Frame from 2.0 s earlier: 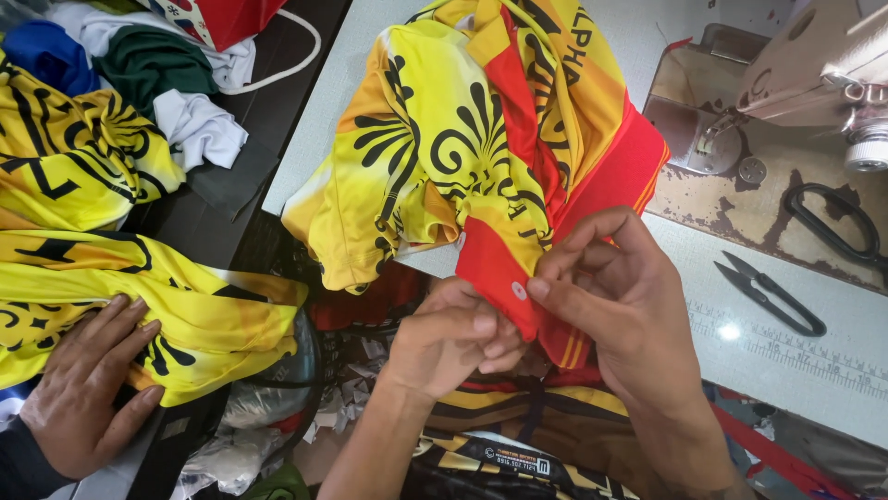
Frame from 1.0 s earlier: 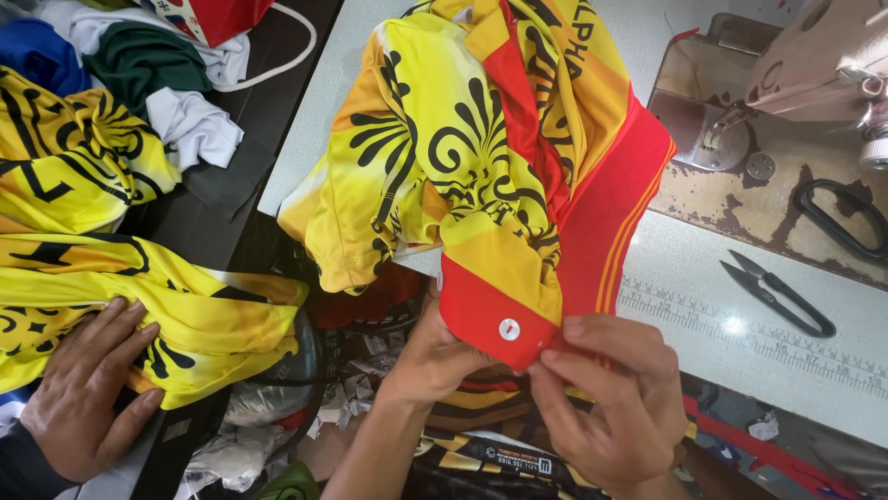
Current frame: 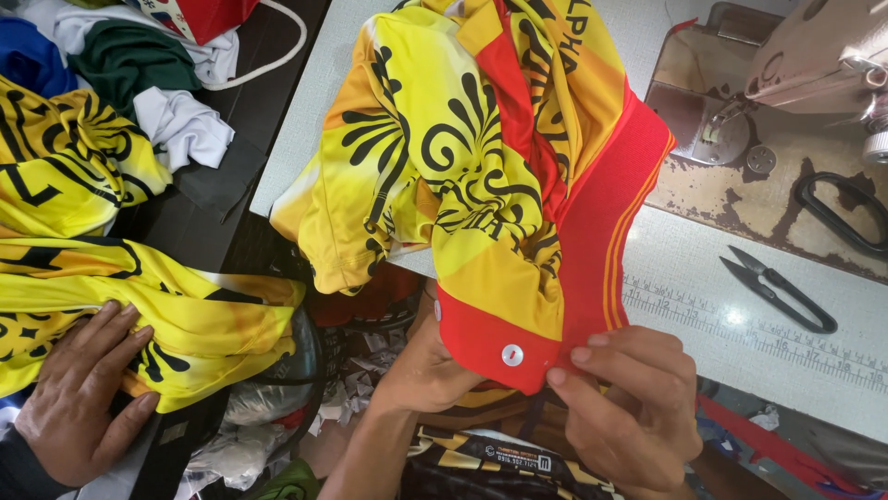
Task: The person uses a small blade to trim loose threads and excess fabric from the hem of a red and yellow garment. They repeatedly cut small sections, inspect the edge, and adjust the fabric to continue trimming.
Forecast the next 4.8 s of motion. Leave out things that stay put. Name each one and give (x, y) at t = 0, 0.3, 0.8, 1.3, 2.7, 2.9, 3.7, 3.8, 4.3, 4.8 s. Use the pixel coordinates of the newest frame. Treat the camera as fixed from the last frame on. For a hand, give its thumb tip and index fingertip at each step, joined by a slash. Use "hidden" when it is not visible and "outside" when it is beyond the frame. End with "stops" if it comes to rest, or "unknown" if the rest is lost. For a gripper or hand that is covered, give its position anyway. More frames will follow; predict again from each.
black thread snips: (778, 289) (778, 289) (778, 289) (778, 289) (778, 289) (778, 289) (778, 289) (778, 289) (778, 289) (758, 294)
left hand: (505, 365)/(521, 324) (511, 364)/(526, 322) (514, 364)/(531, 324) (519, 367)/(535, 327) (541, 389)/(559, 369) (532, 385)/(540, 371) (514, 393)/(534, 372) (514, 395)/(538, 371) (525, 363)/(521, 368) (523, 370)/(528, 369)
right hand: (581, 366)/(557, 372) (569, 363)/(566, 377) (575, 374)/(552, 377) (580, 372)/(554, 382) (579, 364)/(587, 369) (567, 357)/(569, 365) (557, 357)/(568, 369) (558, 359)/(567, 370) (701, 311)/(736, 276) (736, 287)/(763, 276)

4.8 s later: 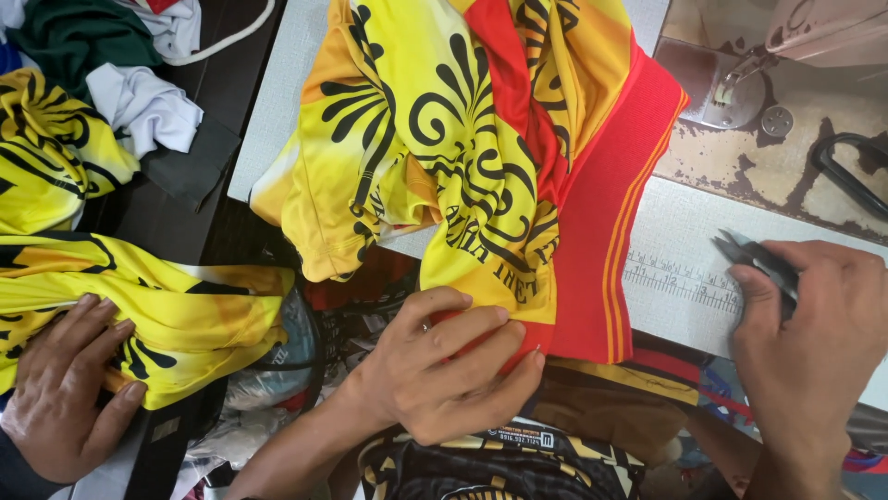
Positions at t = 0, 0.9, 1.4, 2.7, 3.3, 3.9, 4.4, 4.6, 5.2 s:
yellow patterned jersey with red collar: (477, 150) (469, 151) (473, 149) (476, 152) (476, 147) (478, 145) (479, 146) (477, 147) (476, 131)
black thread snips: (771, 267) (584, 297) (591, 316) (571, 317) (573, 313) (609, 316) (584, 297) (585, 293) (748, 302)
left hand: (528, 362)/(533, 361) (517, 309)/(521, 276) (505, 277)/(504, 270) (511, 281)/(515, 280) (510, 279)/(513, 279) (510, 276)/(514, 273) (516, 287)/(517, 277) (511, 288)/(511, 269) (498, 275)/(496, 235)
right hand: (748, 260)/(777, 247) (526, 284)/(527, 284) (559, 320)/(548, 241) (540, 322)/(545, 285) (542, 319)/(545, 283) (550, 330)/(573, 287) (539, 294)/(536, 290) (537, 296)/(537, 290) (706, 276)/(714, 251)

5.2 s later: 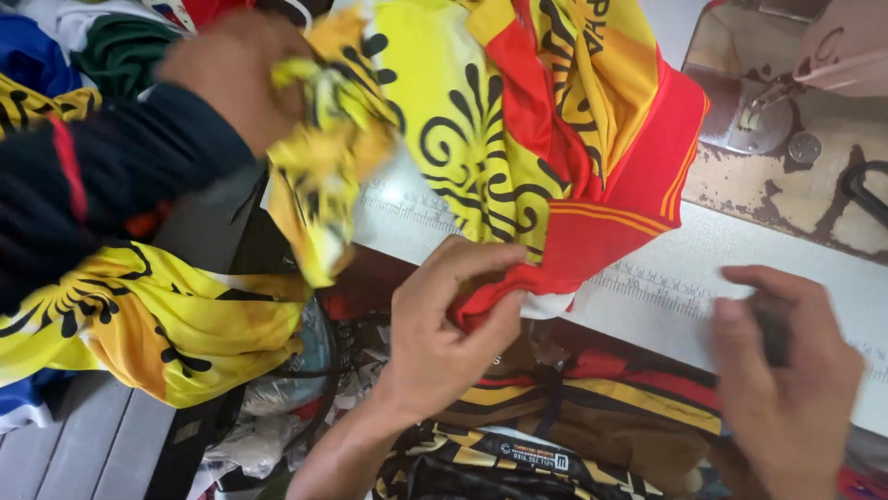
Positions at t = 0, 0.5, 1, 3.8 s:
yellow patterned jersey with red collar: (499, 150) (499, 141) (429, 80) (429, 80)
black thread snips: (771, 326) (821, 285) (821, 293) hidden
left hand: (518, 290)/(517, 251) (616, 363)/(621, 351) (537, 323)/(546, 322) unknown
right hand: (727, 298)/(736, 273) (786, 275)/(838, 232) (797, 276)/(827, 244) (396, 255)/(382, 235)

